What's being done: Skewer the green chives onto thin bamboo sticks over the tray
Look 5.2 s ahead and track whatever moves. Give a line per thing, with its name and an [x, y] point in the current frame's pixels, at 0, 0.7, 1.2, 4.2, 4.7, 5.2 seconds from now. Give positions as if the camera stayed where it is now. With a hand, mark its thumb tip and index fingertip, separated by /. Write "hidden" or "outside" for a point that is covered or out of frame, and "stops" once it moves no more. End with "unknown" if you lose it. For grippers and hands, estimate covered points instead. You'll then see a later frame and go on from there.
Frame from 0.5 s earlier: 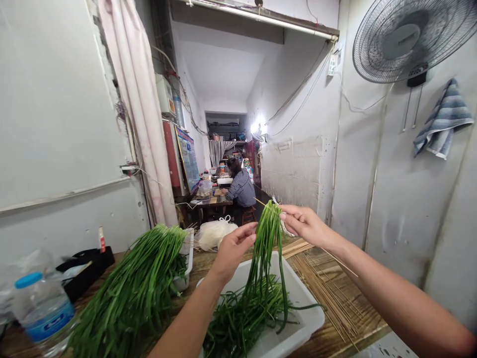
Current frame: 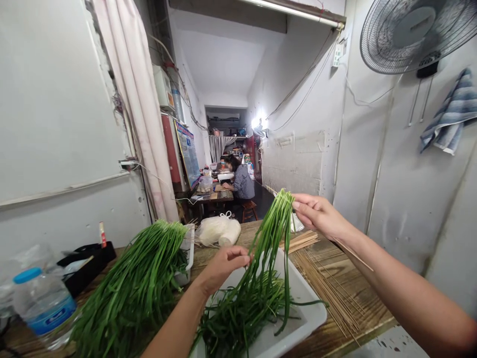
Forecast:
bamboo skewer threaded with green chives: [274, 229] [270, 232] [276, 227] hidden hidden [270, 294]
left hand: [250, 258]/[248, 266] [252, 237]/[254, 234] [234, 261]/[235, 255] unknown
right hand: [291, 205]/[279, 201] [283, 209]/[270, 205] [291, 205]/[277, 201] unknown

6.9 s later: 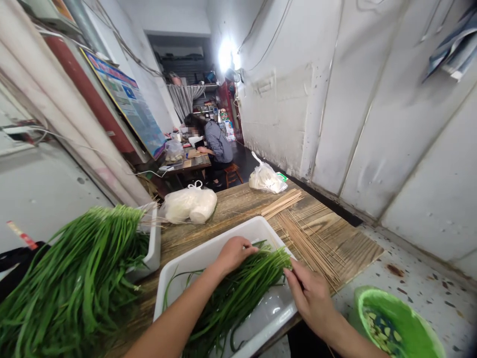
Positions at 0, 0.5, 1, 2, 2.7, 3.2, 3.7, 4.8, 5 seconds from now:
bamboo skewer threaded with green chives: [259, 276] [259, 276] [253, 269] stops
left hand: [258, 249]/[255, 253] [257, 239]/[258, 240] [253, 229]/[254, 226] [254, 228]/[255, 227] stops
right hand: [288, 274]/[281, 263] [288, 272]/[280, 269] [274, 255]/[271, 265] [275, 257]/[271, 265] [274, 257]/[267, 261] [274, 257]/[270, 266] stops

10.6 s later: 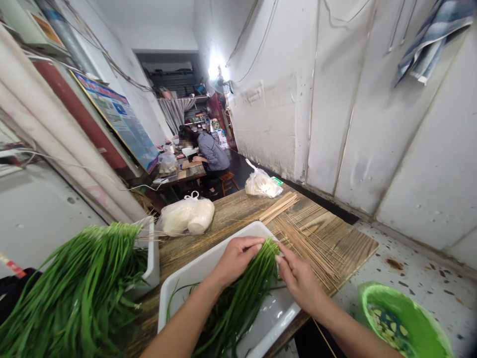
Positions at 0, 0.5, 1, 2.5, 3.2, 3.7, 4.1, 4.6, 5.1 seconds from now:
bamboo skewer threaded with green chives: [258, 271] [261, 294] [261, 280] [256, 271] [256, 269] [256, 269] [256, 269] [260, 265] [264, 286]
left hand: [262, 247]/[269, 242] [261, 257]/[266, 256] [261, 251]/[265, 250] [259, 234]/[258, 234] [258, 234]/[257, 233] [258, 234]/[257, 234] [259, 234]/[257, 232] [263, 238]/[262, 234] [257, 247]/[262, 248]
right hand: [277, 258]/[268, 246] [296, 302]/[282, 283] [288, 280]/[276, 269] [274, 255]/[269, 260] [275, 255]/[269, 261] [274, 254]/[268, 260] [275, 255]/[270, 263] [276, 251]/[271, 259] [296, 290]/[283, 273]

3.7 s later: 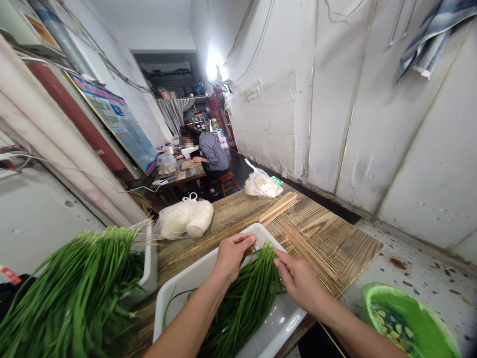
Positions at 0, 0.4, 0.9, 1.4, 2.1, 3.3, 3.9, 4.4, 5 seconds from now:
bamboo skewer threaded with green chives: [256, 275] [256, 275] [260, 271] [265, 294] [265, 280] [258, 277] stops
left hand: [258, 238]/[257, 237] [259, 238]/[257, 236] [263, 242]/[262, 237] [257, 251]/[262, 251] [257, 243]/[258, 244] [257, 241]/[259, 243] [258, 245]/[257, 238] stops
right hand: [275, 260]/[268, 265] [276, 260]/[271, 268] [277, 256]/[272, 265] [299, 298]/[284, 280] [289, 272]/[282, 278] [278, 263]/[273, 270] [278, 263]/[273, 269] [278, 263]/[275, 272] [278, 264]/[275, 274]

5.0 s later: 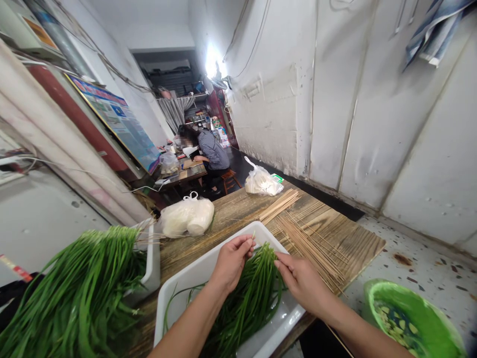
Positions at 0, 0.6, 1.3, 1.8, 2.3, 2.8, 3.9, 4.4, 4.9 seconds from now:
bamboo skewer threaded with green chives: [257, 275] [257, 277] [258, 276] [258, 276] [259, 275] [258, 275] [258, 275] [258, 308] [266, 310]
left hand: [255, 240]/[256, 238] [256, 241]/[256, 238] [256, 240]/[256, 237] [256, 241]/[256, 240] [256, 240]/[257, 237] [256, 240]/[257, 240] [258, 242]/[259, 239] [258, 252]/[263, 251] [260, 254]/[262, 258]
right hand: [276, 262]/[273, 272] [276, 261]/[274, 272] [277, 262]/[275, 274] [276, 262]/[276, 274] [276, 261]/[274, 271] [276, 262]/[272, 270] [277, 261]/[272, 270] [301, 318]/[285, 294] [306, 328]/[291, 302]

